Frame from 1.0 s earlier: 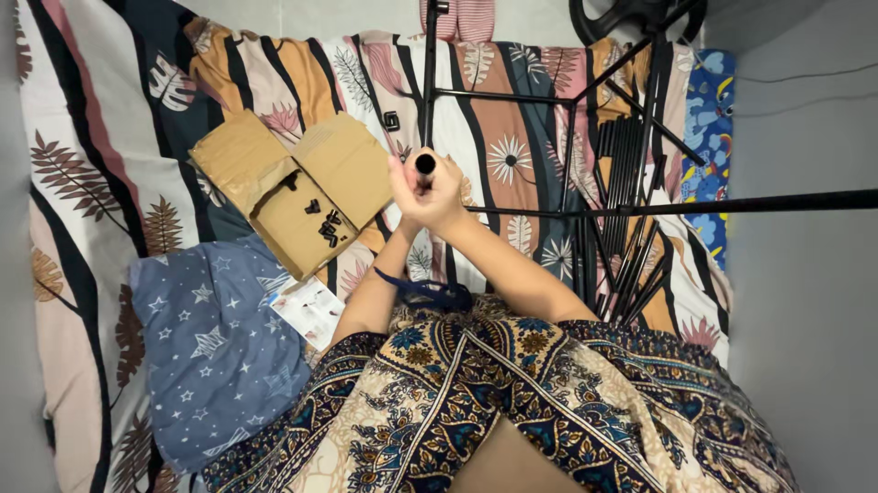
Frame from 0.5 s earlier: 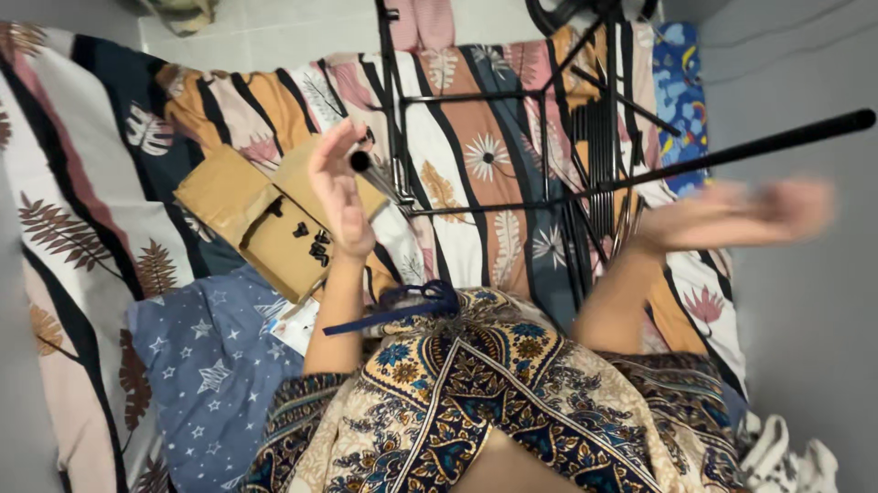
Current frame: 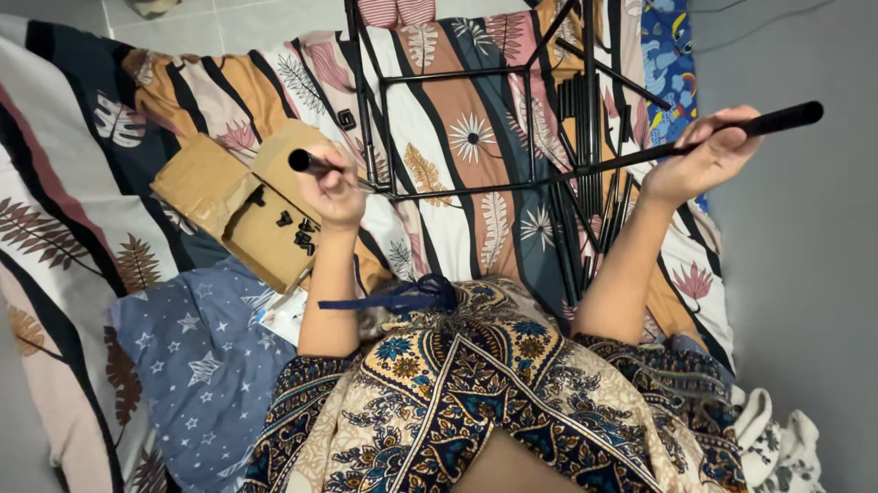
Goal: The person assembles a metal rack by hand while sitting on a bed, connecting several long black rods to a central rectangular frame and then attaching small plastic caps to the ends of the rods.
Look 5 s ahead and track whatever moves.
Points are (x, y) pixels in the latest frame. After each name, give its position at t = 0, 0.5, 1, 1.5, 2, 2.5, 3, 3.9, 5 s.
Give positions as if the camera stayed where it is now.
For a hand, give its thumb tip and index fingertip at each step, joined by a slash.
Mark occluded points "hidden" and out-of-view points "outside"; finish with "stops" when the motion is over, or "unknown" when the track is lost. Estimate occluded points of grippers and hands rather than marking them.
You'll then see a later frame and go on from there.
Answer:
black metal rack frame: (462, 133) (465, 136) (464, 135) (462, 135) (456, 139) (456, 139) (456, 139) (456, 139) (436, 156)
black plastic corner connector: hidden hidden hidden hidden hidden hidden (306, 246) (263, 186) (325, 133)
left hand: (328, 175)/(337, 160) (329, 178)/(334, 153) (335, 174)/(336, 150) (336, 162)/(335, 140) (301, 184)/(274, 150) (293, 249)/(289, 244) (311, 245)/(309, 244) (273, 203)/(229, 208) (304, 154)/(275, 95)
right hand: (741, 138)/(724, 119) (752, 137)/(734, 116) (748, 133)/(750, 109) (645, 148)/(674, 158) (381, 224)/(380, 222) (318, 244)/(307, 240) (304, 222)/(293, 209) (272, 201)/(247, 162) (324, 148)/(300, 98)

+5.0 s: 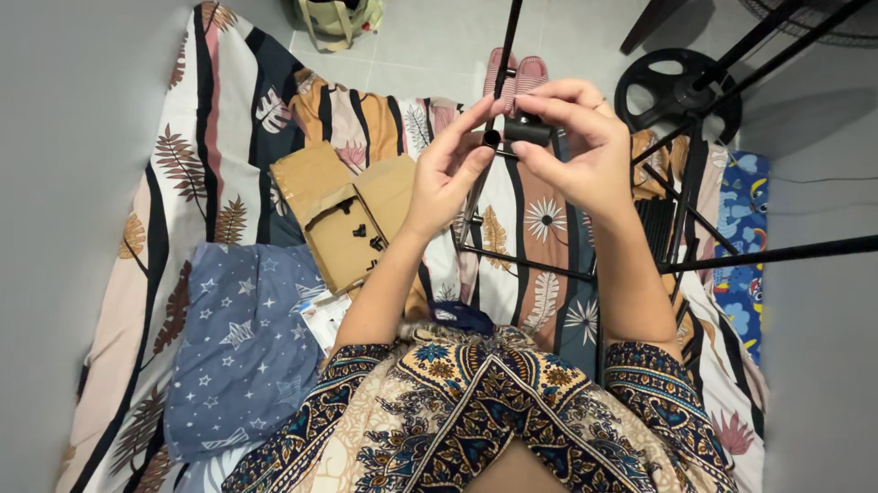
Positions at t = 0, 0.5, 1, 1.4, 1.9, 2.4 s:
black plastic corner connector: (528, 133) (527, 135) (533, 157) (514, 143) (522, 140) (523, 138)
left hand: (488, 150)/(486, 99) (488, 158)/(486, 108) (528, 196)/(524, 137) (513, 179)/(502, 116) (510, 164)/(498, 129) (512, 164)/(501, 141)
right hand: (519, 146)/(525, 100) (512, 155)/(513, 114) (547, 152)/(528, 120) (541, 136)/(523, 110) (532, 119)/(521, 99) (520, 172)/(532, 96)

